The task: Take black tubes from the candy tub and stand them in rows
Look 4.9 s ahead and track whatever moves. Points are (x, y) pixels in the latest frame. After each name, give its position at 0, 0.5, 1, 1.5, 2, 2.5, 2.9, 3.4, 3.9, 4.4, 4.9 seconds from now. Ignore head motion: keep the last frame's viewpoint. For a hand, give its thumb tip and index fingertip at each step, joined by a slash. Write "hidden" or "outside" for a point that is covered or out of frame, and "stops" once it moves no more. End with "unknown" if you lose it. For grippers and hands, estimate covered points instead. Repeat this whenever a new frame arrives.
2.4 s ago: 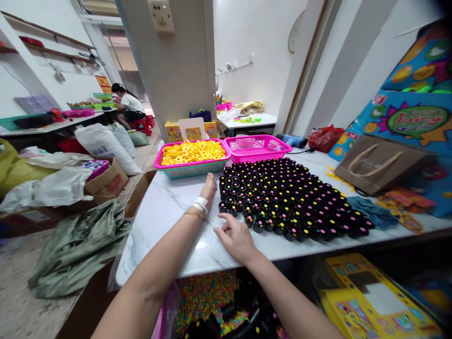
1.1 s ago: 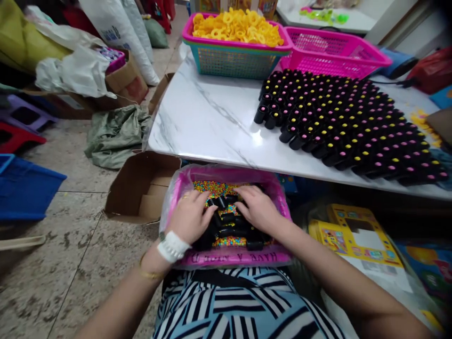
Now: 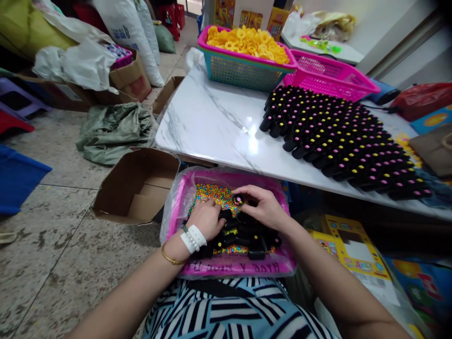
black tube with pink dot: (239, 200) (236, 205) (256, 160) (259, 145) stops
black tube with yellow dot: hidden (214, 207) (218, 213) (224, 205) (231, 202) (230, 212) (240, 205) (269, 149) stops
black tube with yellow dot: hidden hidden hidden hidden hidden hidden hidden (211, 208) (223, 201) (234, 202) (225, 207)
left hand: (224, 218)/(219, 214) (210, 213)/(210, 207) (220, 219)/(219, 212) (228, 214)/(223, 202) (219, 213)/(210, 204) (217, 217)/(216, 205) (209, 214)/(224, 207) (212, 213)/(210, 208) (218, 210)/(219, 202) (221, 227)/(216, 220) (221, 230)/(218, 221)
right hand: (240, 205)/(232, 194) (237, 211)/(230, 202) (251, 168)/(256, 156) (235, 212)/(226, 199) (236, 203)/(231, 199) (234, 217)/(226, 209) (241, 212)/(232, 202) (265, 158)/(273, 155) (224, 205)/(221, 195) (239, 203)/(230, 199) (228, 212)/(221, 203)

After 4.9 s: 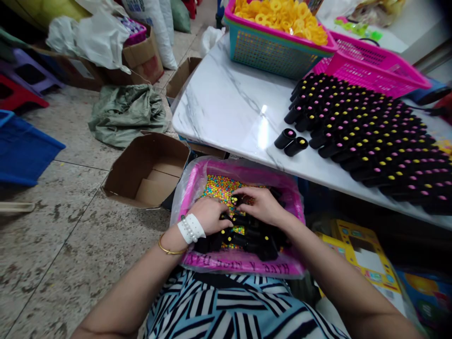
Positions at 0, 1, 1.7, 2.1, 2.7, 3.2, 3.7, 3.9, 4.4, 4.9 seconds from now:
black tube with yellow dot: (237, 201) (265, 200) (314, 146) (316, 150) stops
black tube with yellow dot: hidden (224, 208) (232, 201) (237, 203) (240, 206) (238, 201) (233, 205) (245, 203) (242, 201) (281, 202)
left hand: (230, 223)/(228, 214) (224, 212)/(225, 203) (232, 205)/(233, 196) (240, 211)/(236, 200) (225, 200)/(224, 201) (240, 228)/(234, 219) (235, 220)/(228, 214) (233, 218)/(226, 217) (233, 218)/(227, 215) (245, 219)/(236, 216)
right hand: (239, 206)/(233, 197) (260, 206)/(259, 193) (314, 162)/(327, 147) (245, 212)/(238, 197) (240, 214)/(234, 204) (244, 204)/(236, 199) (237, 208)/(229, 203) (246, 210)/(237, 199) (244, 203)/(237, 201) (276, 207)/(273, 193)

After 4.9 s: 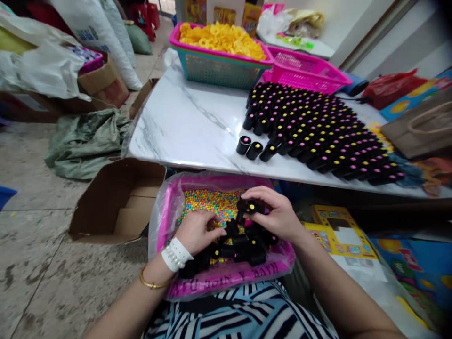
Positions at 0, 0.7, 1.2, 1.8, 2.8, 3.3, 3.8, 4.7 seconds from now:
black tube with yellow dot: (251, 207) (264, 147) stops
black tube with yellow dot: hidden (224, 226) (220, 204) (238, 210) (272, 154) stops
black tube with yellow dot: hidden hidden hidden hidden (230, 227) (222, 226) (232, 214) (235, 216)
black tube with yellow dot: hidden hidden hidden hidden hidden hidden (204, 247) (205, 237)
left hand: (225, 231)/(217, 229) (223, 230)/(220, 225) (208, 202)/(202, 196) (210, 207)/(207, 205) (221, 256)/(214, 241) (219, 254)/(208, 240) (211, 248)/(206, 241) (213, 242)/(209, 232)
right hand: (247, 213)/(241, 200) (269, 188)/(268, 183) (223, 209)/(218, 205) (235, 218)/(231, 205) (231, 233)/(234, 227) (225, 229)/(217, 226) (235, 219)/(226, 211) (238, 224)/(234, 214)

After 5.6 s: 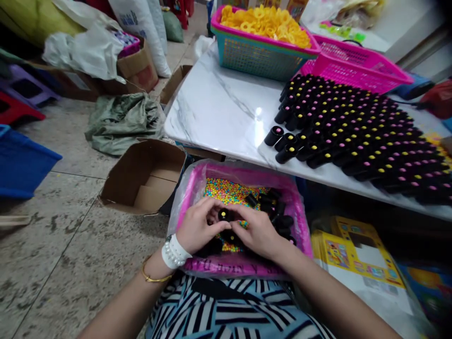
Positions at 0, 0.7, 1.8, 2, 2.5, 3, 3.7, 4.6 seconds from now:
black tube with pink dot: (274, 136) (274, 136) (274, 136) (274, 136) (277, 128) (278, 122) hidden hidden
black tube with yellow dot: (284, 142) (284, 142) (284, 142) (284, 142) (284, 142) (278, 132) hidden hidden
black tube with yellow dot: (318, 158) (318, 158) (318, 158) (318, 158) (318, 158) (300, 144) hidden hidden
black tube with yellow dot: (297, 140) (297, 140) (297, 140) (297, 140) (297, 140) (292, 133) hidden hidden
black tube with yellow dot: (307, 152) (307, 152) (307, 152) (307, 152) (307, 152) (285, 146) hidden hidden
black tube with yellow dot: (286, 153) (286, 153) (286, 153) (286, 153) (286, 153) (272, 141) hidden hidden
black tube with yellow dot: (225, 216) (243, 220) (289, 205) (327, 181) (321, 166) (299, 156) (290, 144) (272, 127)
left hand: (231, 224)/(226, 210) (221, 210)/(219, 201) (224, 209)/(221, 204) (231, 204)/(224, 194) (287, 162)/(280, 119) (279, 151)/(280, 112) (275, 152)/(292, 99) (258, 131)/(266, 90)
right hand: (234, 223)/(224, 210) (249, 224)/(238, 214) (283, 210)/(285, 197) (323, 189)/(326, 176) (314, 174)/(325, 148) (292, 166)/(298, 141) (278, 151)/(280, 136) (263, 134)/(268, 125)

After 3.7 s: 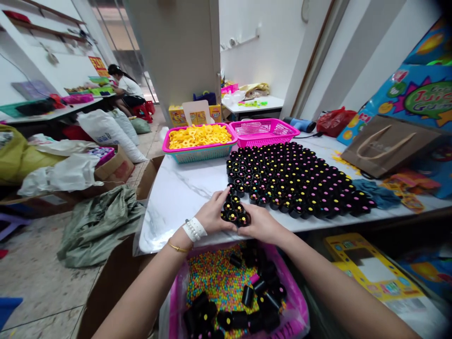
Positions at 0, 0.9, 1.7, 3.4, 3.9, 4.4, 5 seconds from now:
black tube with yellow dot: (244, 219) (227, 208) (227, 207) (225, 205) (225, 204) (225, 202) (225, 199)
left hand: (236, 230)/(231, 186) (219, 215)/(212, 186) (217, 205)/(206, 184) unknown
right hand: (237, 230)/(235, 214) (223, 217)/(225, 206) (229, 215)/(235, 208) (229, 213)/(232, 212) (229, 213)/(232, 212) (232, 211)/(234, 213) (234, 209)/(233, 208)

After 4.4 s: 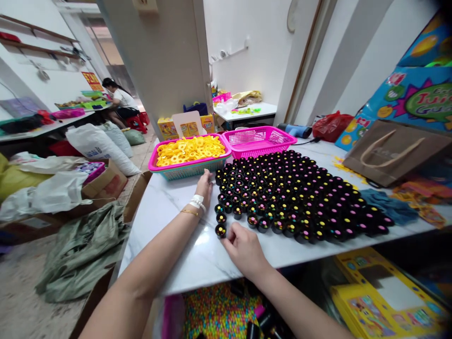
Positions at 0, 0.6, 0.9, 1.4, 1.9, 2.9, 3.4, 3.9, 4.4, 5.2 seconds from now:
black tube with yellow dot: (220, 230) (220, 228) (220, 221) (219, 214) (209, 204) (210, 176) (214, 174) (215, 175) (216, 176) hidden
left hand: (203, 172)/(212, 175) (231, 228)/(219, 202) (229, 228)/(226, 209) (225, 224)/(225, 208) (211, 205)/(212, 204) (212, 171)/(209, 172) (221, 178)/(213, 170) unknown
right hand: (229, 240)/(232, 243) (232, 237)/(230, 236) (232, 238)/(229, 235) (231, 237)/(228, 239) (229, 238)/(226, 239) (227, 239)/(226, 241) (228, 240)/(225, 239) (228, 240)/(225, 239) (228, 242)/(226, 242) (237, 316)/(232, 319)

